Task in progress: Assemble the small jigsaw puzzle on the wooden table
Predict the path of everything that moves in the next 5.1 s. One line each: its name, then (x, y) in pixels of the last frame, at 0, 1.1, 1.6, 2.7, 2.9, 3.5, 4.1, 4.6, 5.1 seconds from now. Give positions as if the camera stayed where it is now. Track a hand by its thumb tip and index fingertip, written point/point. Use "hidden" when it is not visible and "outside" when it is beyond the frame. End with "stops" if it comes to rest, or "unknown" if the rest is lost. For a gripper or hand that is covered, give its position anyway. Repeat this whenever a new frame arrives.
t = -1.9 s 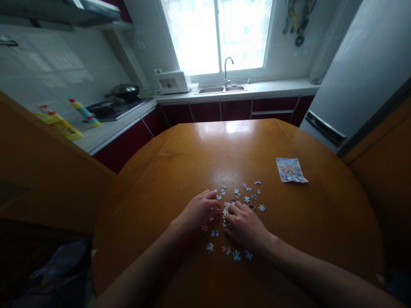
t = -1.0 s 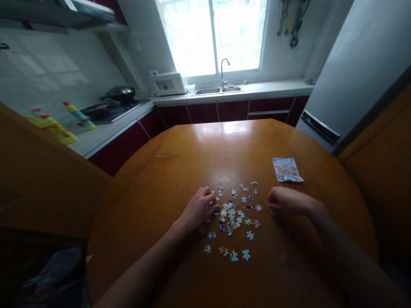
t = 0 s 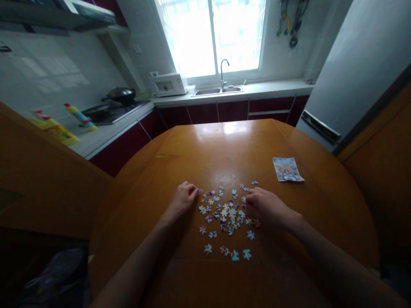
blue and white jigsaw piece: hidden hidden hidden (189, 197) (184, 204) (184, 205) (184, 205) hidden hidden
pale blue jigsaw piece: hidden hidden hidden (274, 186) (279, 195) (281, 197) (281, 197) hidden hidden
left hand: (198, 190)/(197, 195) (225, 212)/(223, 215) (188, 211)/(182, 215) (191, 195)/(187, 201) (184, 201)/(181, 202) (231, 229)/(231, 228) (230, 221)/(236, 219) (205, 205)/(206, 188) (223, 219)/(222, 196)
right hand: (248, 204)/(252, 212) (234, 213)/(235, 218) (274, 193)/(278, 196) (273, 187)/(274, 190) (282, 196)/(282, 197) (240, 223)/(241, 229) (248, 201)/(245, 205) (255, 202)/(257, 186) (240, 208)/(244, 189)

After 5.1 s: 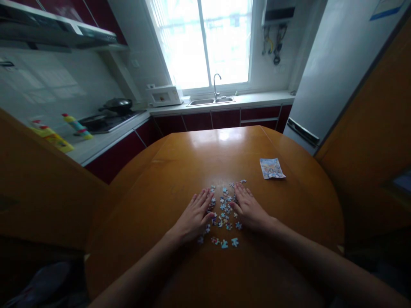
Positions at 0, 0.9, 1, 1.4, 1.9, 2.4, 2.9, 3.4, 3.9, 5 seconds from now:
left hand: (215, 214)/(214, 195) (219, 201)/(222, 188) (222, 208)/(225, 192) (204, 190)/(206, 182) (192, 194)/(199, 188) (187, 193)/(191, 187) (187, 193)/(194, 187) (194, 197)/(200, 190) (197, 202)/(201, 192) (198, 211)/(204, 197)
right hand: (229, 203)/(234, 187) (226, 199)/(226, 184) (227, 207)/(226, 189) (235, 174)/(233, 171) (244, 181)/(239, 175) (248, 180)/(243, 176) (250, 178)/(244, 172) (253, 182)/(246, 178) (240, 193)/(237, 186) (248, 183)/(244, 185)

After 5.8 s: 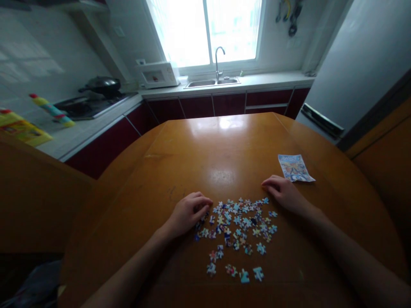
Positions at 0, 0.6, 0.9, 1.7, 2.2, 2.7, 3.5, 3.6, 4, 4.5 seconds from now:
left hand: (208, 206)/(212, 205) (219, 211)/(228, 201) (219, 207)/(225, 202) (217, 181)/(221, 180) (225, 183)/(226, 183) (219, 179)/(219, 179) stops
right hand: (265, 186)/(262, 188) (239, 205)/(235, 203) (238, 205)/(239, 207) (225, 184)/(223, 186) (244, 169)/(240, 171) (241, 171)/(238, 172) (243, 170)/(239, 170) (242, 172)/(239, 172) (233, 201)/(227, 204) (232, 212)/(230, 216)

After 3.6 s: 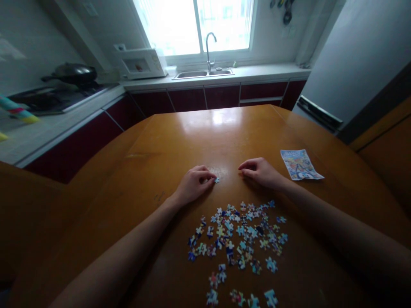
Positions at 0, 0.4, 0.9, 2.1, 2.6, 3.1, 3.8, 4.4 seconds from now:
pale blue jigsaw piece: (217, 180) (217, 181) (218, 181) (223, 189) (223, 189) (222, 189) (224, 188) (227, 188)
left hand: (215, 180)/(217, 180) (216, 181)/(218, 181) (217, 182)/(218, 181) (222, 192)/(220, 192) (222, 192)/(220, 192) (222, 192)/(221, 191) (222, 191)/(222, 193) (223, 192)/(226, 193)
right hand: (242, 172)/(238, 171) (235, 207)/(228, 211) (234, 220)/(232, 226) (228, 189)/(228, 188) (227, 191)/(228, 190) (230, 190)/(227, 193) (232, 188)/(230, 190) (231, 184)/(228, 185)

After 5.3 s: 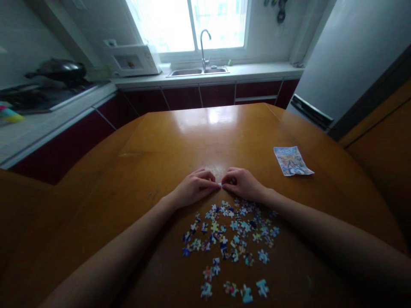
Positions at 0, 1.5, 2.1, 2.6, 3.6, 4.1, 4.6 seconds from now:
light blue jigsaw edge piece: (263, 288) (263, 288) (263, 288) (263, 288) (260, 287) (252, 227) (229, 180)
right hand: (224, 186)/(223, 187) (267, 178)/(264, 179) (268, 188)/(265, 188) (277, 215)/(278, 221) (264, 285)/(265, 287) (256, 234)/(258, 237) (228, 179)/(227, 181)

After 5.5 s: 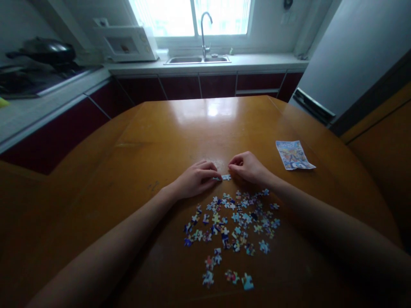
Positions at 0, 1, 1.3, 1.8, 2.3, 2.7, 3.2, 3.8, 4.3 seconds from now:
light blue jigsaw piece: hidden hidden hidden hidden hidden (244, 185) (231, 175) (231, 176) (234, 175)
left hand: (218, 181)/(224, 181) (218, 181)/(222, 181) (218, 181)/(223, 179) (218, 178)/(224, 178) (221, 180)/(227, 178) (222, 184)/(232, 181) (223, 185)/(233, 182) (222, 186)/(231, 180) (218, 176)/(224, 172)
right hand: (230, 168)/(228, 170) (230, 178)/(229, 178) (231, 173)/(229, 172) (249, 218)/(249, 221) (251, 222)/(248, 220) (246, 187)/(246, 190) (234, 174)/(232, 176) (234, 175)/(232, 177) (241, 158)/(237, 159)

